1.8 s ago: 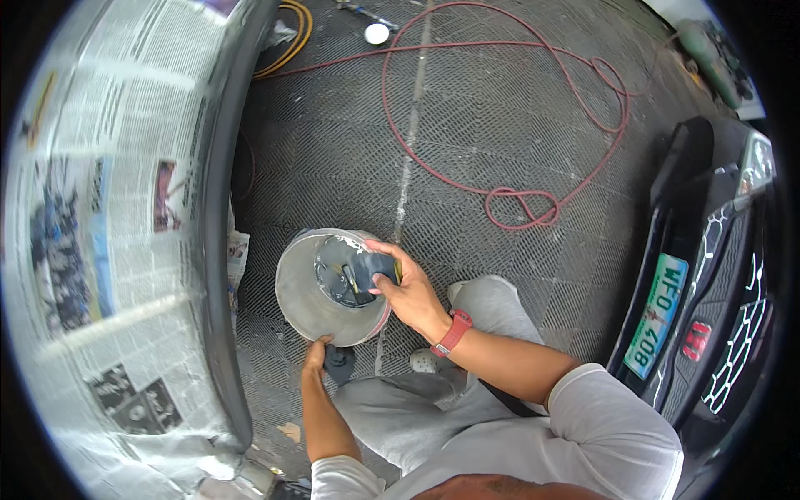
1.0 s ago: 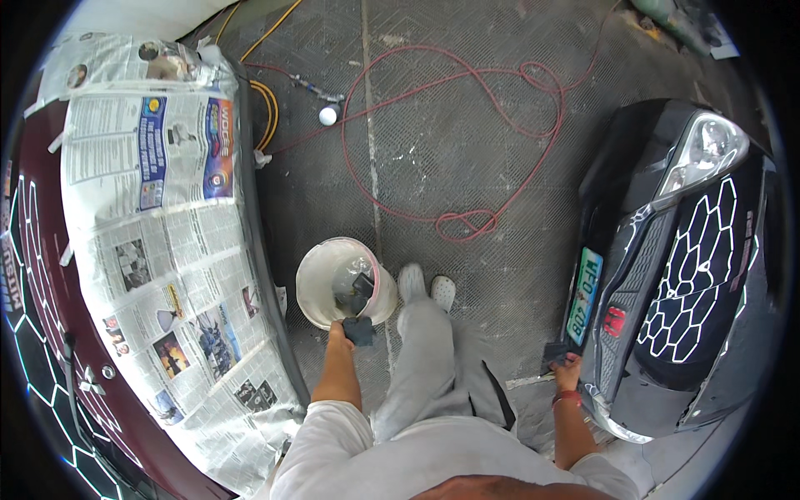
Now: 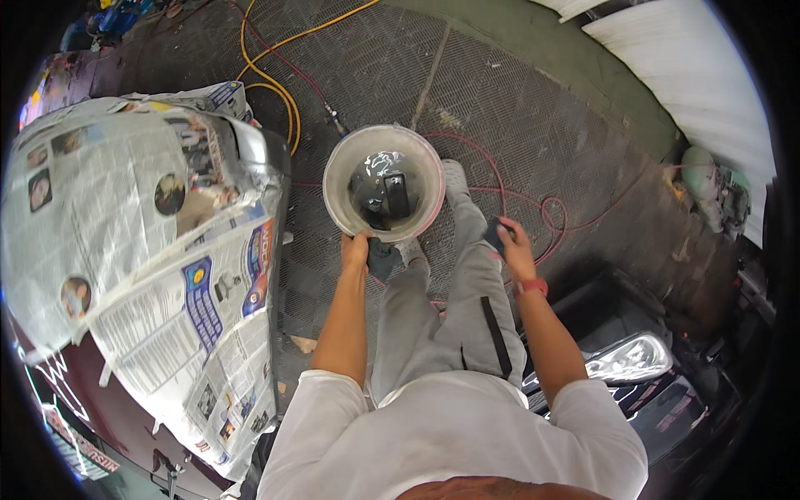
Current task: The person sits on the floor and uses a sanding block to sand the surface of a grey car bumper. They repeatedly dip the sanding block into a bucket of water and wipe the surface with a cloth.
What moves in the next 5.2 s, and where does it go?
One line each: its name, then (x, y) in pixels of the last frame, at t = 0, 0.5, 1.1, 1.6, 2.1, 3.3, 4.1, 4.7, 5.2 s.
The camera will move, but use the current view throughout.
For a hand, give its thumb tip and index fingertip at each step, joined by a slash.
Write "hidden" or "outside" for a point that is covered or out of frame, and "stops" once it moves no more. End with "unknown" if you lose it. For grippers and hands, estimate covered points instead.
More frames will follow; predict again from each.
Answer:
white plastic bucket: (384, 182) (405, 95) (444, 82) (430, 77) stops
dark grey cloth: (381, 257) (429, 156) (484, 244) (460, 250) (393, 197) (357, 206) (360, 207) (365, 209) (377, 212)
sanding block wrapped in dark sandpaper: (498, 234) hidden hidden (423, 84) hidden (443, 65) (367, 55) (338, 124) (359, 193)
left hand: (367, 232)/(354, 227) (406, 136)/(396, 143) (496, 246)/(476, 227) (472, 251)/(449, 238) (385, 195)/(368, 195) (339, 209)/(328, 208) (342, 208)/(331, 208) (349, 209)/(335, 208) (359, 200)/(356, 201)
right hand: (499, 231)/(499, 221) (450, 98)/(455, 91) (485, 65)/(483, 57) (433, 80)/(424, 73) (415, 87)/(414, 81) (444, 63)/(438, 62) (364, 61)/(359, 49) (334, 119)/(331, 117) (357, 198)/(352, 192)

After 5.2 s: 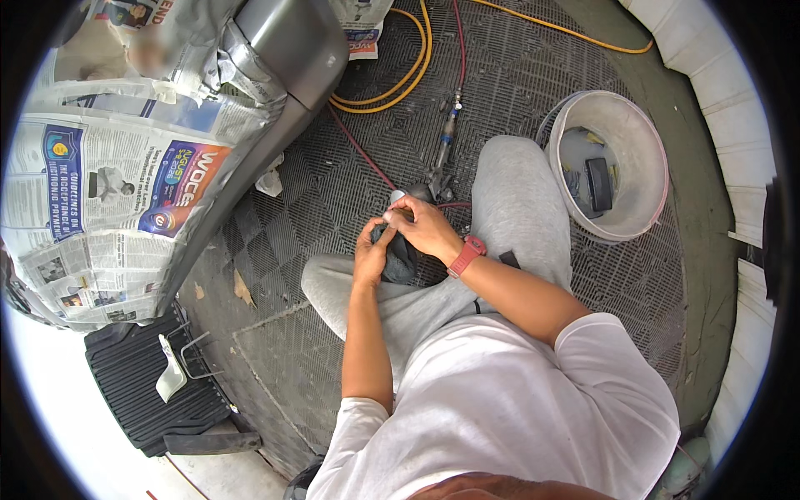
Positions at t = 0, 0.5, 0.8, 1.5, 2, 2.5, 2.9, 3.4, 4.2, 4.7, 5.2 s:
dark grey cloth: (399, 257) (308, 245) (295, 255) (299, 247) (298, 249) (302, 240) (301, 245) (301, 246) (300, 251) (301, 251) (304, 243)
sanding block wrapped in dark sandpaper: (400, 217) (420, 148) (356, 49) (360, 66) (361, 45) (434, 164) (459, 153) (407, 93) (355, 84) (361, 63) (370, 74)
left hand: (394, 225)/(390, 222) (270, 236)/(277, 224) (258, 255)/(263, 243) (265, 240)/(269, 230) (265, 245)/(269, 235) (268, 231)/(272, 221) (267, 236)/(271, 226) (267, 238)/(271, 228) (267, 243)/(271, 231) (269, 240)/(272, 230) (271, 231)/(276, 222)
right hand: (391, 220)/(394, 207) (417, 139)/(419, 136) (346, 40)/(354, 41) (348, 53)/(356, 61) (349, 39)/(355, 47) (430, 149)/(435, 151) (448, 148)/(456, 148) (392, 82)/(401, 83) (338, 65)/(346, 79) (347, 50)/(356, 62) (359, 58)/(366, 66)

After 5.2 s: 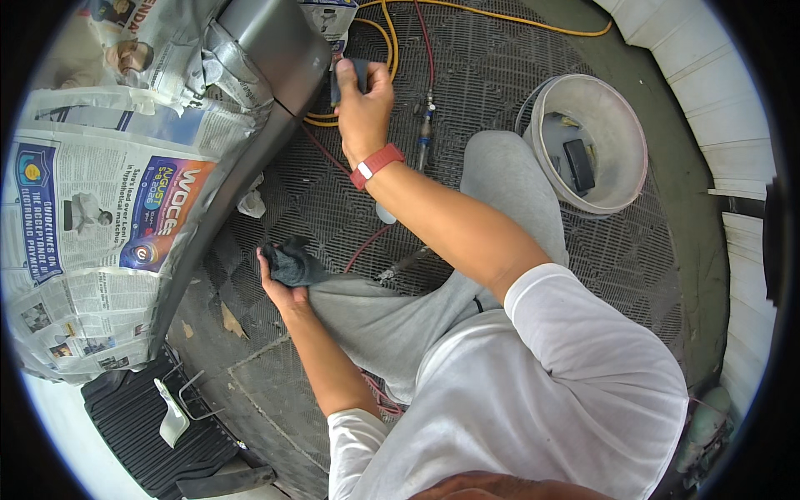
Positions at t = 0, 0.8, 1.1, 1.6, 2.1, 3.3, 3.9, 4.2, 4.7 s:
dark grey cloth: (294, 264) (292, 267) (293, 266) (298, 260) (298, 263) (298, 255) (302, 246) stops
sanding block wrapped in dark sandpaper: (351, 77) (339, 52) (339, 50) (431, 132) (394, 89) (323, 64) (360, 46) (333, 68) (335, 72)
left hand: (259, 256)/(262, 245) (260, 260)/(263, 250) (263, 258)/(264, 246) (268, 247)/(267, 237) (268, 250)/(266, 240) (268, 242)/(270, 233) (270, 234)/(274, 225) (270, 234)/(274, 225) (274, 229)/(277, 219)
right hand: (339, 62)/(346, 70) (324, 41)/(335, 62) (322, 36)/(335, 57) (427, 125)/(435, 126) (391, 85)/(395, 76) (336, 85)/(328, 44) (364, 68)/(361, 32) (330, 91)/(329, 45) (338, 92)/(328, 49)

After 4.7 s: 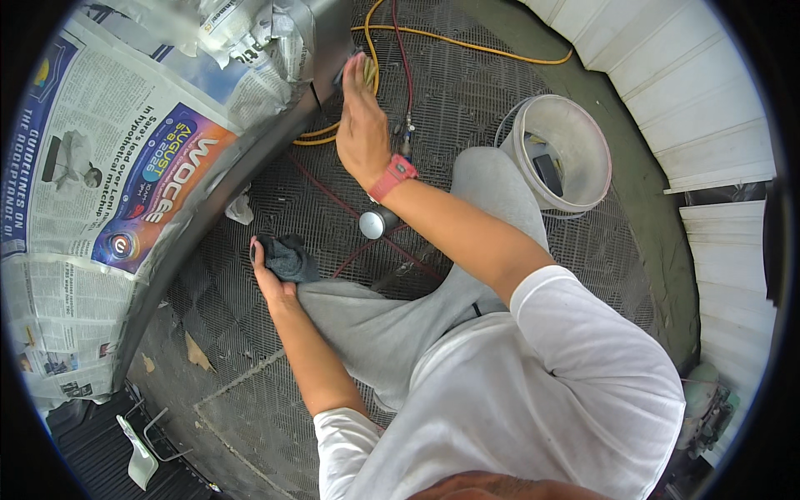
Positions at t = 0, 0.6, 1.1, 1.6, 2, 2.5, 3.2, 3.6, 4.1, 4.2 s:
dark grey cloth: (288, 257) (289, 257) (286, 260) (291, 256) (298, 250) (394, 74) (356, 167) (364, 60) (336, 192) (355, 191)
sanding block wrapped in dark sandpaper: (356, 72) (364, 62) (358, 67) (355, 77) (364, 91) (398, 111) (406, 100) (418, 97) stops
left hand: (255, 243)/(257, 234) (258, 239)/(259, 232) (256, 243)/(255, 235) (259, 238)/(260, 229) (266, 238)/(274, 228) (396, 90)/(396, 50) (332, 141)/(336, 135) (328, 70)/(333, 47) (307, 189)/(316, 163) (325, 184)/(334, 162)
right hand: (354, 93)/(355, 50) (355, 96)/(357, 49) (346, 92)/(352, 46) (350, 106)/(346, 62) (372, 119)/(359, 83) (406, 120)/(393, 103) (417, 110)/(402, 96) (429, 104)/(417, 93) (422, 100)/(416, 96) (424, 99)/(422, 97)

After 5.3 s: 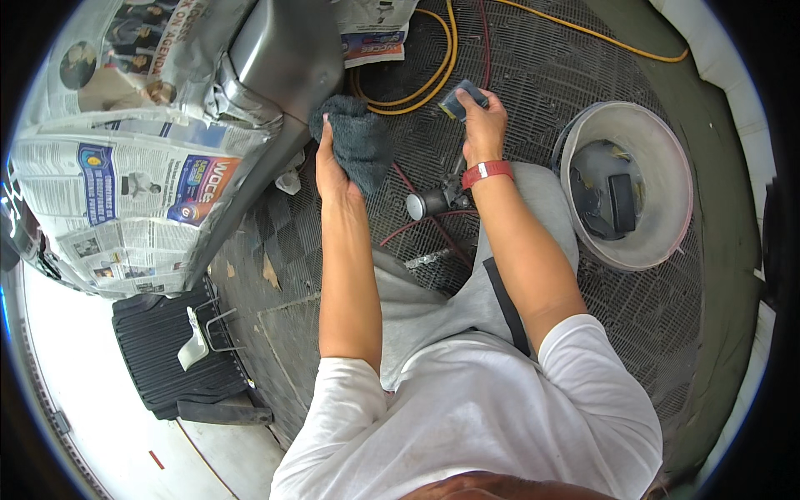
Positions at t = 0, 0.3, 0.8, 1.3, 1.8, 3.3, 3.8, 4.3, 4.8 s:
dark grey cloth: (359, 140) (329, 197) (318, 247) (315, 254) (344, 212) (335, 143) (336, 227) (395, 214) (414, 307)
sanding block wrapped in dark sandpaper: (462, 100) (461, 100) (363, 72) (349, 89) (425, 121) (447, 112) (671, 202) (705, 247) (624, 282)
left hand: (325, 123)/(343, 114) (301, 190)/(313, 178) (296, 245)/(308, 228) (294, 253)/(306, 235) (321, 194)/(330, 185) (306, 148)/(320, 123) (315, 224)/(330, 208) (377, 204)/(394, 199) (397, 288)/(418, 288)
right hand: (459, 90)/(468, 89) (454, 91)/(459, 88) (346, 72)/(360, 70) (332, 75)/(348, 79) (408, 116)/(423, 123) (441, 100)/(445, 107) (679, 188)/(673, 179) (713, 253)/(706, 244) (637, 282)/(633, 287)

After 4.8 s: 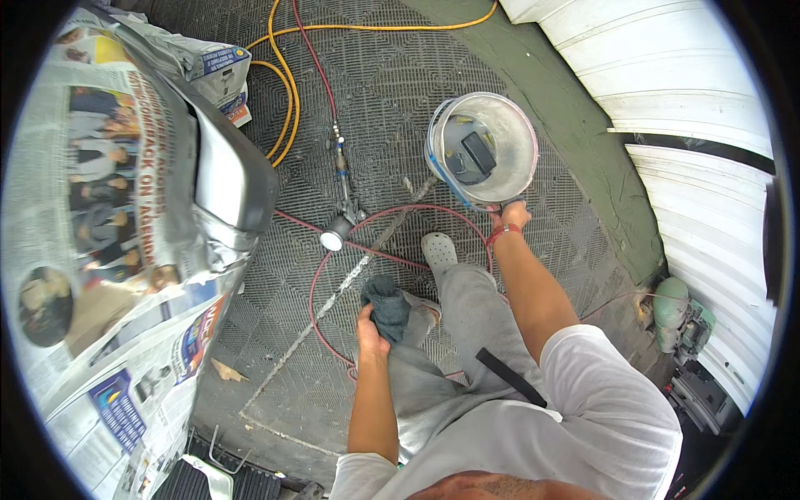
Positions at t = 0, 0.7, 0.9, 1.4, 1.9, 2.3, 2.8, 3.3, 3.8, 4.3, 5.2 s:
white plastic bucket: (484, 147) (478, 157) (485, 146) (509, 81) outside outside outside stops
dark grey cloth: (388, 307) (383, 432) (409, 407) (402, 235) (446, 65) outside outside (324, 70) (339, 85) (347, 89) (347, 106)
sanding block wrapped in dark sandpaper: (512, 203) (499, 187) (508, 157) (544, 68) outside outside outside outside (247, 32) (231, 9) (234, 7)
left hand: (367, 303)/(379, 294) (358, 429)/(366, 413) (379, 411)/(389, 396) (360, 247)/(380, 222) (394, 56)/(430, 62) outside outside (302, 82)/(312, 82) (326, 98)/(323, 100) (331, 101)/(328, 106) (336, 120)/(322, 129)
right hand: (522, 199)/(520, 202) (499, 176)/(500, 184) (507, 148)/(503, 160) (538, 62)/(544, 75) outside outside outside outside (247, 26)/(245, 33) (221, 9)/(223, 13) (233, 3)/(232, 1)

